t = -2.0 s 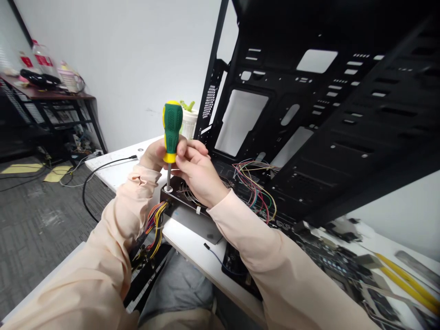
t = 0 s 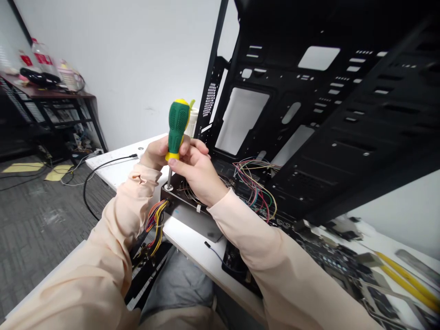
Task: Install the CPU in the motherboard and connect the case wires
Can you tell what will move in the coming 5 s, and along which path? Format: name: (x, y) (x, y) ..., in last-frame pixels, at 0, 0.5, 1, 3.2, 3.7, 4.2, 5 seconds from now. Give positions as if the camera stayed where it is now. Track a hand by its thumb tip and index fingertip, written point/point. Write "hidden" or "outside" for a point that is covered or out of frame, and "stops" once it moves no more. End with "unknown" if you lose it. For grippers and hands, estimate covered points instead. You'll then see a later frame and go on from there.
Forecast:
green and yellow screwdriver: (175, 142) (171, 141) (174, 142) (170, 141) (170, 139) (171, 142) (197, 136)
right hand: (163, 159)/(171, 151) (166, 155)/(171, 151) (161, 157)/(172, 150) (161, 161)/(167, 154) (167, 154)/(170, 152) (167, 154)/(168, 151) (190, 141)/(193, 146)

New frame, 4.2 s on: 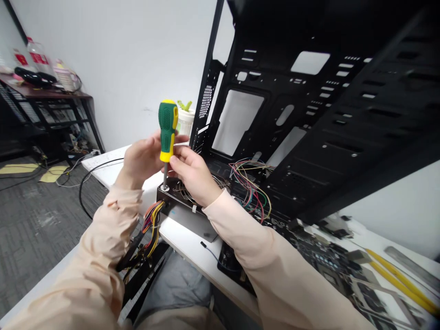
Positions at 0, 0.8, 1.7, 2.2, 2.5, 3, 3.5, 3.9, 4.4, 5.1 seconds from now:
green and yellow screwdriver: (166, 143) (193, 137) outside outside (437, 272) (421, 265) (419, 266) (423, 265) (421, 265) (419, 263)
power supply with fan grille: (187, 209) (187, 202) (184, 187) (191, 185) (196, 183) (205, 181) stops
left hand: (157, 135)/(170, 142) (158, 195)/(160, 189) (211, 210)/(210, 192) unknown
right hand: (163, 155)/(164, 152) (185, 142)/(189, 146) outside outside (437, 285)/(421, 268) (415, 275)/(410, 269) (416, 272)/(416, 269) (412, 268)/(412, 263) (405, 266)/(411, 261) (405, 266)/(411, 261)

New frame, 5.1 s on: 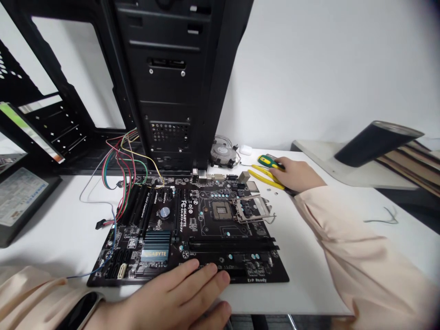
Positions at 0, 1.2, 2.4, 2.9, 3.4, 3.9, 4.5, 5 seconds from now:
square silver CPU: hidden hidden (256, 178) (262, 164) (224, 204) (224, 210) stops
left hand: (208, 319)/(226, 307) (210, 319)/(229, 305) (206, 329)/(225, 308) (208, 325)/(228, 307) (211, 329)/(229, 308) (212, 329)/(230, 310) outside/(230, 310) (212, 329)/(230, 310)
right hand: (270, 169)/(274, 162) (257, 172)/(263, 181) (253, 191)/(266, 185) (258, 167)/(271, 169) (227, 199)/(223, 203) (225, 205)/(222, 208) stops

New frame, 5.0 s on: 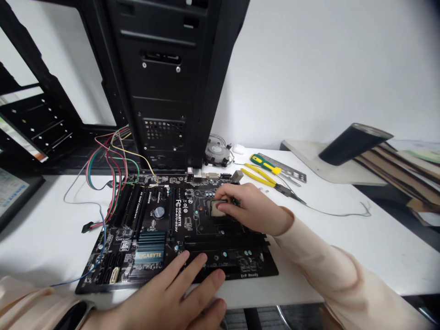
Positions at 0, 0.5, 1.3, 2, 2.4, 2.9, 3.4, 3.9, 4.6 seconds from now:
metal CPU socket load plate: (243, 207) (243, 207) (243, 207) (232, 202) (210, 207) stops
thin metal CPU socket lever: (251, 217) (251, 217) (251, 217) hidden hidden hidden (238, 205) (238, 209) (218, 220)
right hand: (220, 204)/(217, 203) (219, 204)/(217, 205) (235, 183)/(226, 181) (221, 206)/(213, 195) (209, 218)/(204, 211) (204, 217)/(206, 214) (236, 189)/(257, 209) (241, 201)/(246, 214) (217, 243)/(215, 236)

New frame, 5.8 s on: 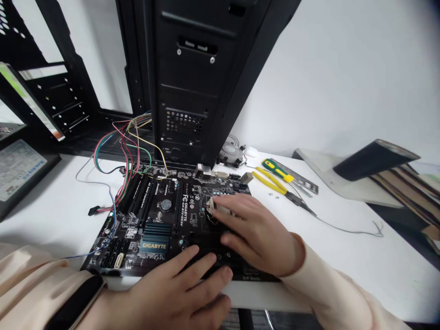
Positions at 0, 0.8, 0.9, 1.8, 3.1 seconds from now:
thin metal CPU socket lever: (214, 219) (217, 219) (218, 219) (223, 218) (223, 218)
left hand: outside/(228, 302) outside/(227, 303) outside/(225, 302) (189, 306)/(210, 266) (199, 284)/(213, 265)
right hand: (219, 238)/(210, 215) (214, 217)/(207, 192) (214, 217)/(207, 193) (260, 202)/(274, 219) (254, 204)/(254, 212)

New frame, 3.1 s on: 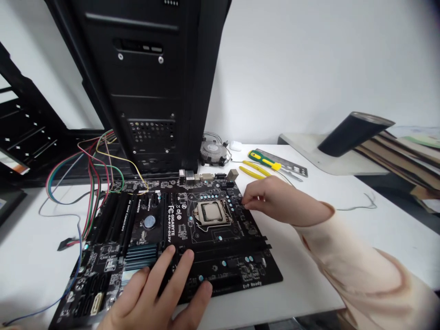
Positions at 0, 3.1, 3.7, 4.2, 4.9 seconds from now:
left hand: (196, 309)/(209, 283) (186, 306)/(206, 287) (191, 328)/(202, 287) (189, 315)/(202, 285) (193, 310)/(207, 285)
right hand: (245, 203)/(246, 211) (272, 260)/(274, 244) (275, 257)/(274, 243) (271, 253)/(270, 239) (284, 272)/(279, 245)

